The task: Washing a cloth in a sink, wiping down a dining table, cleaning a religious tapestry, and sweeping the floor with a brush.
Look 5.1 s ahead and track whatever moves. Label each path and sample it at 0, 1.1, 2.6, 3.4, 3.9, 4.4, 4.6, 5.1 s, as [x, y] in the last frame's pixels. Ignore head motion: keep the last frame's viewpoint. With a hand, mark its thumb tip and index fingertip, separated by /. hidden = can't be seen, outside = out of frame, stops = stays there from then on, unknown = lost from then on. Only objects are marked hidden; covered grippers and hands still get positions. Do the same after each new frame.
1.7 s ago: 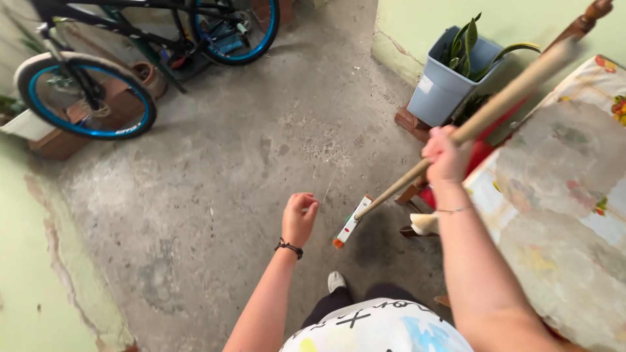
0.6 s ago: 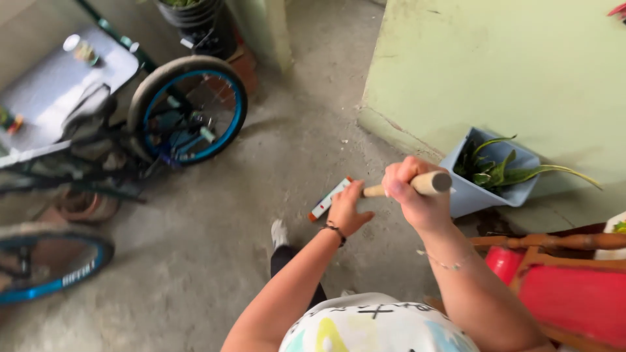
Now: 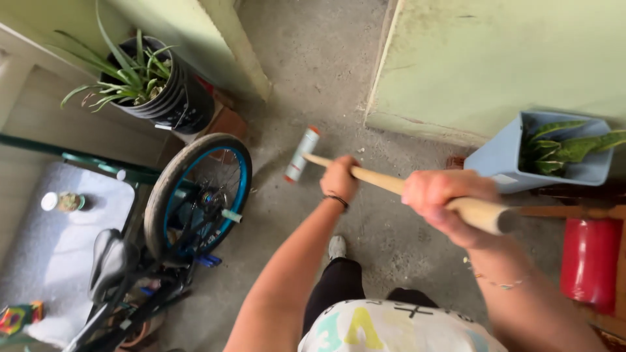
wooden-handled broom with white and orange head: [364, 174] [363, 114] outside outside outside outside outside outside
left hand: [354, 171]/[356, 167] [364, 126]/[364, 120] [344, 8]/[343, 1] outside outside outside outside outside
right hand: [424, 213]/[439, 219] [391, 127]/[394, 130] outside outside outside outside outside outside

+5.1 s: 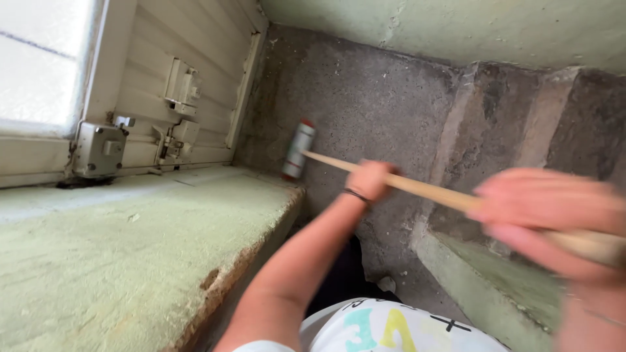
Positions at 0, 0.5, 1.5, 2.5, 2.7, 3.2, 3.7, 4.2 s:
wooden-handled broom with white and orange head: [401, 183] [429, 143] [539, 204] [512, 334] outside outside outside outside
left hand: [395, 179]/[398, 177] [420, 140]/[423, 137] [540, 197]/[536, 194] [486, 291]/[475, 284] [500, 335]/[487, 328] outside/[467, 351] [417, 334]/[416, 329] outside
right hand: [499, 234]/[491, 230] [542, 211]/[541, 210] unknown

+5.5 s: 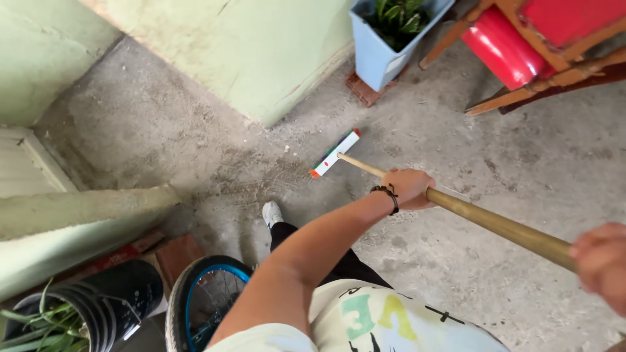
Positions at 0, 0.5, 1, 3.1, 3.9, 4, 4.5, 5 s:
wooden-handled broom with white and orange head: [438, 198] [467, 198] [510, 183] [562, 161] [608, 228] [592, 228] [454, 253] [434, 240]
left hand: [433, 204]/[425, 200] [442, 198]/[438, 190] [484, 183]/[483, 180] [500, 170]/[492, 166] [570, 226]/[558, 223] [550, 223]/[540, 220] [423, 238]/[416, 232] [417, 237]/[420, 235]
right hand: [595, 298]/[614, 301] [599, 283]/[598, 292] outside outside outside outside [610, 312]/[595, 309] unknown

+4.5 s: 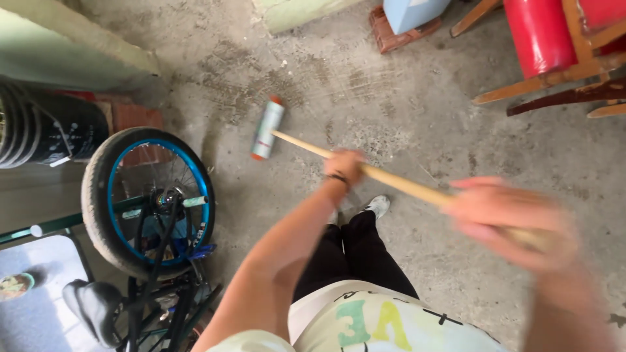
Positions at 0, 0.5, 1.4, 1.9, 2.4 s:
wooden-handled broom with white and orange head: [372, 172] [361, 159] [341, 194] [311, 224] [370, 245]
left hand: [358, 171]/[355, 164] [346, 151]/[350, 150] [337, 192]/[340, 188] [316, 212]/[316, 207] [356, 252]/[358, 246]

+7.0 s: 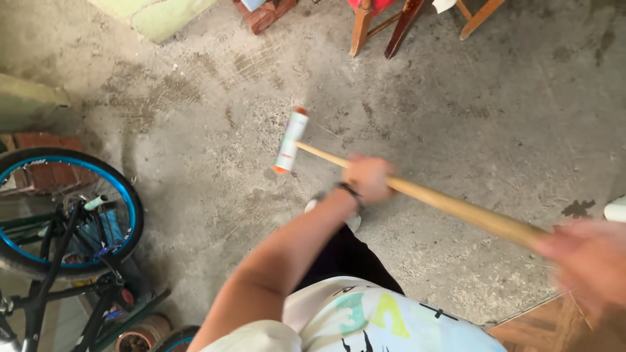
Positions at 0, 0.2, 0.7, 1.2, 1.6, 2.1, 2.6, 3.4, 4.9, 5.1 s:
wooden-handled broom with white and orange head: [399, 185] [335, 162] [373, 148] [345, 121] [333, 107] [351, 120] [336, 112] [354, 65] [344, 36] [351, 43]
left hand: [391, 191]/[387, 186] [326, 158]/[321, 151] [367, 158]/[364, 148] [342, 137]/[335, 127] [330, 126]/[329, 124] [349, 140]/[352, 134] [331, 130]/[335, 122] [352, 77]/[357, 70] [351, 52]/[352, 49] [346, 62]/[349, 49]

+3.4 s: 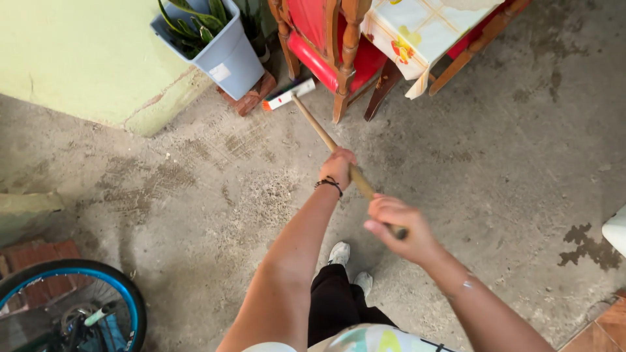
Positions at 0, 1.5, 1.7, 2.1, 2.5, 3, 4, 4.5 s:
wooden-handled broom with white and orange head: [356, 174] [345, 157] [350, 157] [395, 194] [360, 190] [472, 236] [557, 215] [613, 205]
left hand: [350, 169]/[354, 163] [348, 152]/[348, 149] [343, 158]/[344, 148] [400, 188]/[394, 193] [351, 189]/[353, 180] [459, 235]/[462, 229] [507, 210]/[502, 205] [616, 196]/[611, 200]
right hand: [369, 226]/[377, 227] [376, 200]/[382, 203] [368, 188]/[381, 195] [472, 238]/[497, 261] [443, 265]/[466, 275] [624, 316]/outside outside unknown

